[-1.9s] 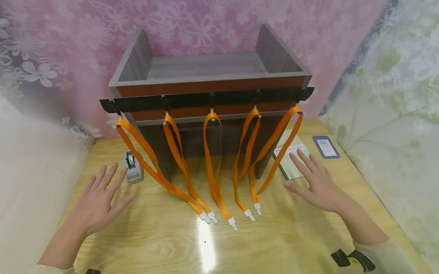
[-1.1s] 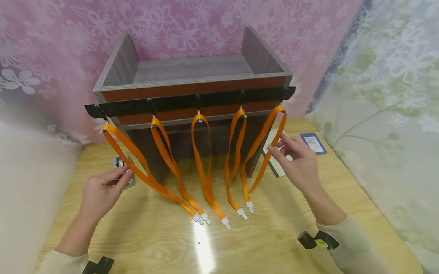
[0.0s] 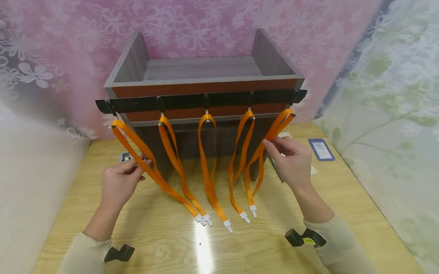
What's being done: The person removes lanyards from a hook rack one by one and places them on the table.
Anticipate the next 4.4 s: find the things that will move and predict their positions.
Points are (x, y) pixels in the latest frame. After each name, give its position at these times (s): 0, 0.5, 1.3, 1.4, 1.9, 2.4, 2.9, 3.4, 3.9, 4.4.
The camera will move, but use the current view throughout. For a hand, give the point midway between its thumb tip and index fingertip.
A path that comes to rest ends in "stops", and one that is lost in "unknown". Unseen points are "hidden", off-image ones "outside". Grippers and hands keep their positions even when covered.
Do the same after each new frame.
orange lanyard with white clip: (261, 150) (262, 147) (291, 148) (297, 147) (344, 133) (368, 151) (358, 163) (343, 177) (329, 190) (319, 196)
right hand: (269, 143) (271, 143) (305, 136) (313, 135) (358, 123) (383, 137) (370, 154) (348, 176) (330, 190) (318, 200)

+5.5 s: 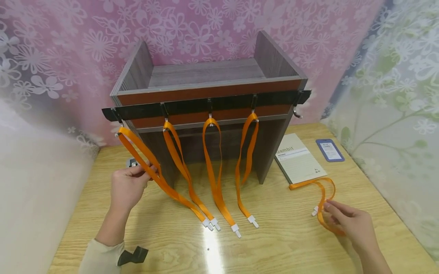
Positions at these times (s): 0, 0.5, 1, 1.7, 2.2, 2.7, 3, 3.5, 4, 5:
orange lanyard with white clip: (247, 165) (247, 165) (247, 165) (247, 165) (247, 165) (247, 165) (248, 163) (240, 164) (238, 159) (276, 139)
right hand: (328, 202) (326, 189) (315, 180) (291, 170) (270, 163) (254, 161) (251, 160) (244, 157) (243, 158) (278, 151)

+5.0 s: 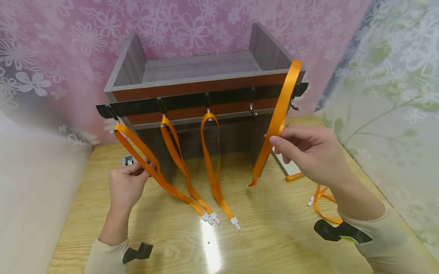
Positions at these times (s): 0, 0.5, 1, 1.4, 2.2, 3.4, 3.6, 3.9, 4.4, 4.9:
orange lanyard with white clip: (274, 133) (289, 153) (299, 163) (304, 169) (297, 183) (290, 191) (288, 191) (285, 196) (284, 199) (284, 199)
right hand: (277, 145) (303, 143) (315, 156) (318, 159) (309, 175) (305, 188) (304, 193) (303, 199) (303, 209) (303, 215)

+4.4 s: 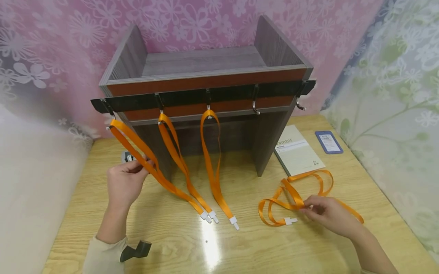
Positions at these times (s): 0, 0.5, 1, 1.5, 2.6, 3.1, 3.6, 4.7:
right hand: (305, 212) (305, 218) (309, 219) (314, 215) (296, 198) (288, 189) (281, 185) (252, 170)

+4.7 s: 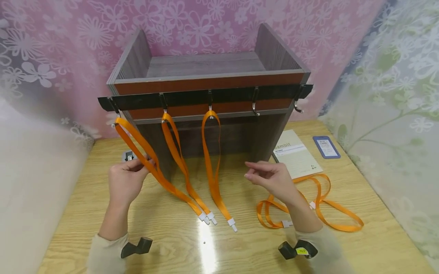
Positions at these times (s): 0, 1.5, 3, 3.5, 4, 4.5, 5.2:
orange lanyard with white clip: (211, 174) (205, 166) (223, 141) (230, 147) (243, 168) (249, 178) (252, 190)
right hand: (251, 171) (210, 167) (226, 155) (230, 159) (246, 173) (253, 179) (259, 188)

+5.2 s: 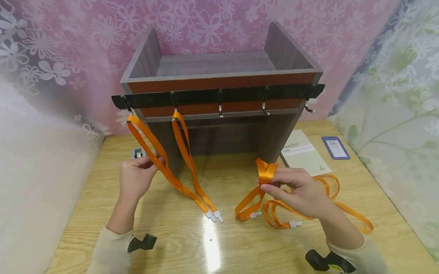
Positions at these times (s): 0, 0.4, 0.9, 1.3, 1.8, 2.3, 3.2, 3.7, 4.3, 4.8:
orange lanyard with white clip: (260, 190) (257, 196) (248, 206) (246, 213) (247, 216) (249, 216) stops
right hand: (267, 188) (267, 195) (258, 206) (253, 212) (253, 214) (257, 213) (259, 200) (257, 195) (252, 189) (248, 186)

